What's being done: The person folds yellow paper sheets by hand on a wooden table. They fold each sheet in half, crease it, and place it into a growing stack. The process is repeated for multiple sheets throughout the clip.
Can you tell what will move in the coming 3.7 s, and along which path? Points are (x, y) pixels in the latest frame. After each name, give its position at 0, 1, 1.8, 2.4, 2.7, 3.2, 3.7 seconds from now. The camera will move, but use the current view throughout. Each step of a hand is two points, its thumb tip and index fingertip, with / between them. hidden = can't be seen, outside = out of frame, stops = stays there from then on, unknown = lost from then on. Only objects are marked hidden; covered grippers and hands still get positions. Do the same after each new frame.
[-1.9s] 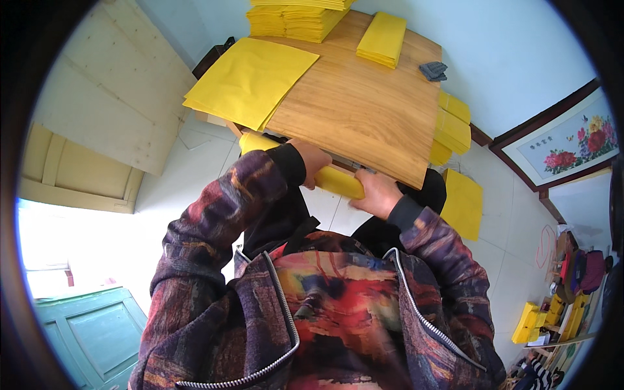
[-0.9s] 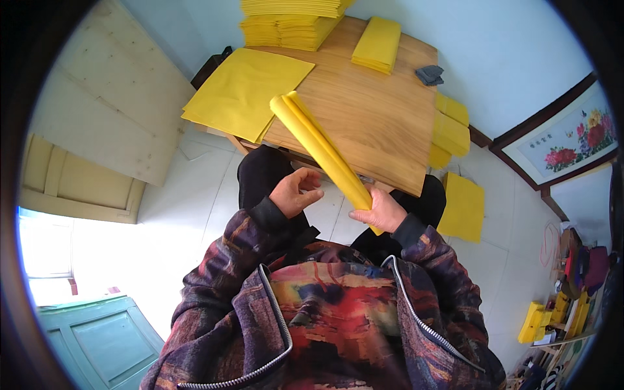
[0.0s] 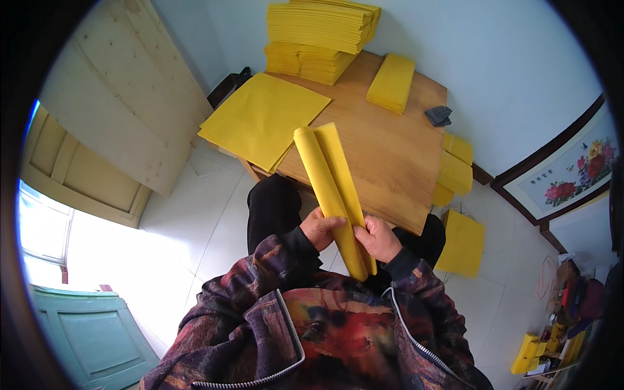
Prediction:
bundle of yellow paper sheets: (335, 199) (395, 121) (362, 162) (363, 168) (366, 159) (364, 167) (366, 161)
left hand: (342, 221)/(349, 206) (388, 171)/(388, 161) (383, 172)/(390, 174) (357, 234)/(367, 215) (354, 226)/(367, 207) (334, 224)/(353, 195) (328, 221)/(351, 188)
right hand: (354, 227)/(349, 227) (383, 167)/(382, 159) (387, 181)/(387, 182) (400, 147)/(399, 146) (403, 134)/(402, 135) (404, 129)/(403, 129) (407, 125)/(407, 116)

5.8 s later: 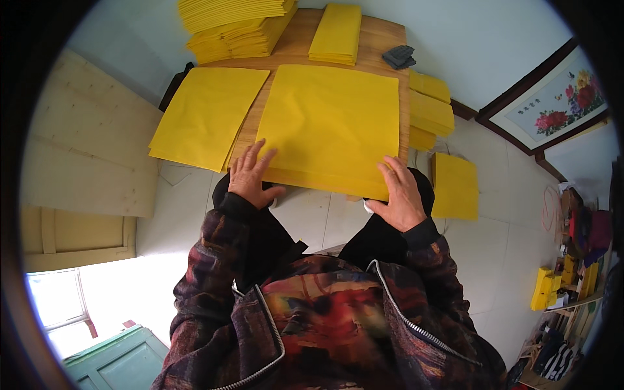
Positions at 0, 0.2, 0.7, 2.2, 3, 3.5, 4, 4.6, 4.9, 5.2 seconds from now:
left hand: (276, 186)/(270, 149) (272, 188)/(276, 155) (257, 178)/(265, 169) (305, 148)/(314, 149) (263, 139)/(266, 128) (266, 128)/(258, 129) stops
right hand: (378, 195)/(388, 163) (374, 203)/(378, 166) (388, 205)/(384, 174) (395, 183)/(394, 176) (398, 160)/(397, 159) (398, 149)/(404, 153) (396, 142)/(403, 148) (399, 140)/(404, 146) stops

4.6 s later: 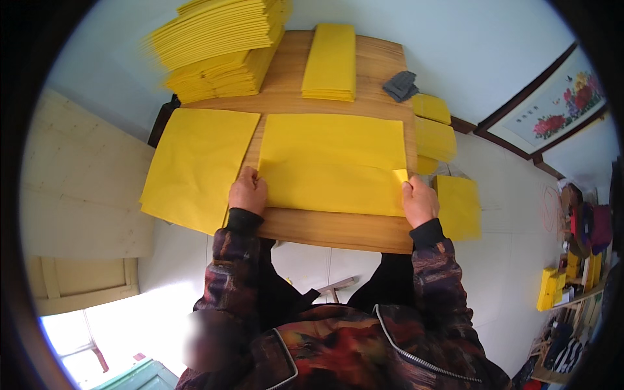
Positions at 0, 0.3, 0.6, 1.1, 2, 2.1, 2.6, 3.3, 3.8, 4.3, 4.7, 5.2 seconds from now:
left hand: (260, 178)/(255, 176) (261, 178)/(255, 177) (259, 177)/(254, 176) (259, 176)/(253, 177) (259, 171)/(253, 172) (259, 171)/(254, 172) (259, 170)/(254, 170) (257, 169)/(250, 167) (363, 196)/(362, 171) (284, 189)/(272, 164) stops
right hand: (405, 183)/(410, 187) (407, 180)/(412, 186) (405, 180)/(409, 185) (400, 179)/(405, 183) (400, 178)/(406, 179) (399, 178)/(406, 179) (400, 173)/(404, 171) (358, 192)/(391, 168) (366, 192)/(396, 168) (317, 200)/(341, 169) (331, 198)/(356, 167) (303, 205)/(315, 172)

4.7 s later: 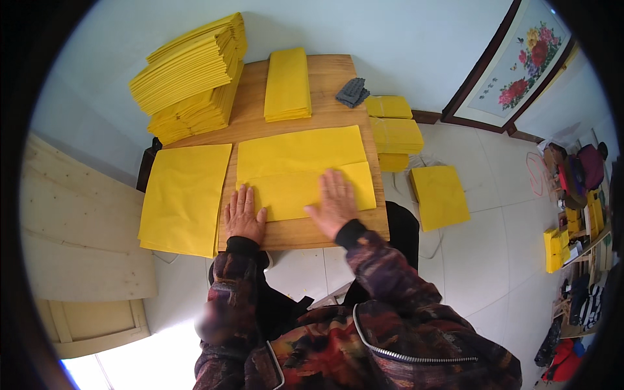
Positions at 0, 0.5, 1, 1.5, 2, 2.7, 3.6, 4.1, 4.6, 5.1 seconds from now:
bundle of yellow paper sheets: (303, 172) (303, 171) (302, 172) (301, 190) (292, 190) (298, 193) (310, 206) (311, 212) stops
left hand: (263, 211)/(248, 189) (263, 210)/(249, 188) (265, 209)/(248, 189) (283, 246)/(278, 238) (316, 256)/(310, 241) (274, 235)/(271, 206) (260, 250)/(267, 225) (264, 237)/(258, 210) (271, 228)/(266, 197) (254, 253)/(260, 226)
right hand: (308, 208)/(324, 175) (283, 218)/(288, 187) (369, 192)/(380, 171) (336, 222)/(341, 203) (340, 179)/(331, 157) (343, 240)/(338, 220) (368, 255)/(360, 218) (389, 208)/(389, 190) (375, 220)/(371, 203) (382, 237)/(369, 220)

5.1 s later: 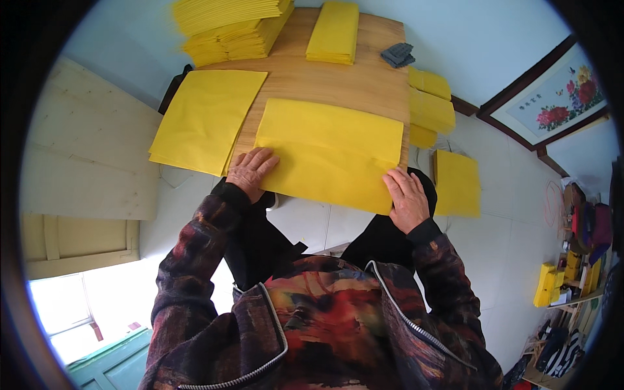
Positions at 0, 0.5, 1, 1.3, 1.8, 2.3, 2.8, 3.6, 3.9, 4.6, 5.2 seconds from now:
left hand: (263, 183)/(276, 157) (256, 178)/(266, 167) (262, 150)/(262, 142) (262, 147)/(260, 142) (258, 144)/(260, 133) (264, 142)/(257, 135) (261, 143)/(254, 126) (266, 137)/(265, 135) (263, 139)/(263, 135) (257, 140)/(258, 132) (251, 169)/(255, 142)
right hand: (395, 198)/(387, 177) (392, 195)/(389, 185) (392, 165)/(398, 170) (392, 162)/(398, 169) (394, 162)/(398, 169) (391, 160)/(398, 165) (390, 161)/(398, 165) (362, 171)/(371, 153) (324, 195)/(333, 156) (391, 164)/(404, 149) (401, 171)/(401, 153)

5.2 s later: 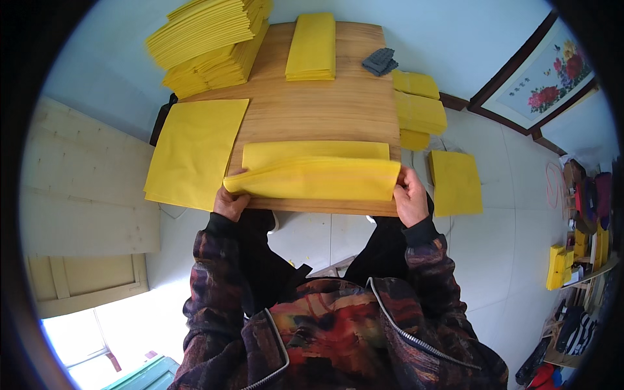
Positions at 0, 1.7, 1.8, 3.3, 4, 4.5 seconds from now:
bundle of yellow paper sheets: (314, 172) (315, 184) stops
left hand: (246, 200)/(246, 172) (336, 228)/(329, 195) (336, 228)/(329, 195) (327, 173)/(322, 146) (331, 173)/(326, 147) (331, 179)/(326, 150)
right hand: (396, 184)/(394, 166) (359, 177)/(356, 174) (359, 178)/(356, 175) (353, 190)/(356, 175) (361, 192)/(359, 173) (319, 177)/(325, 152)

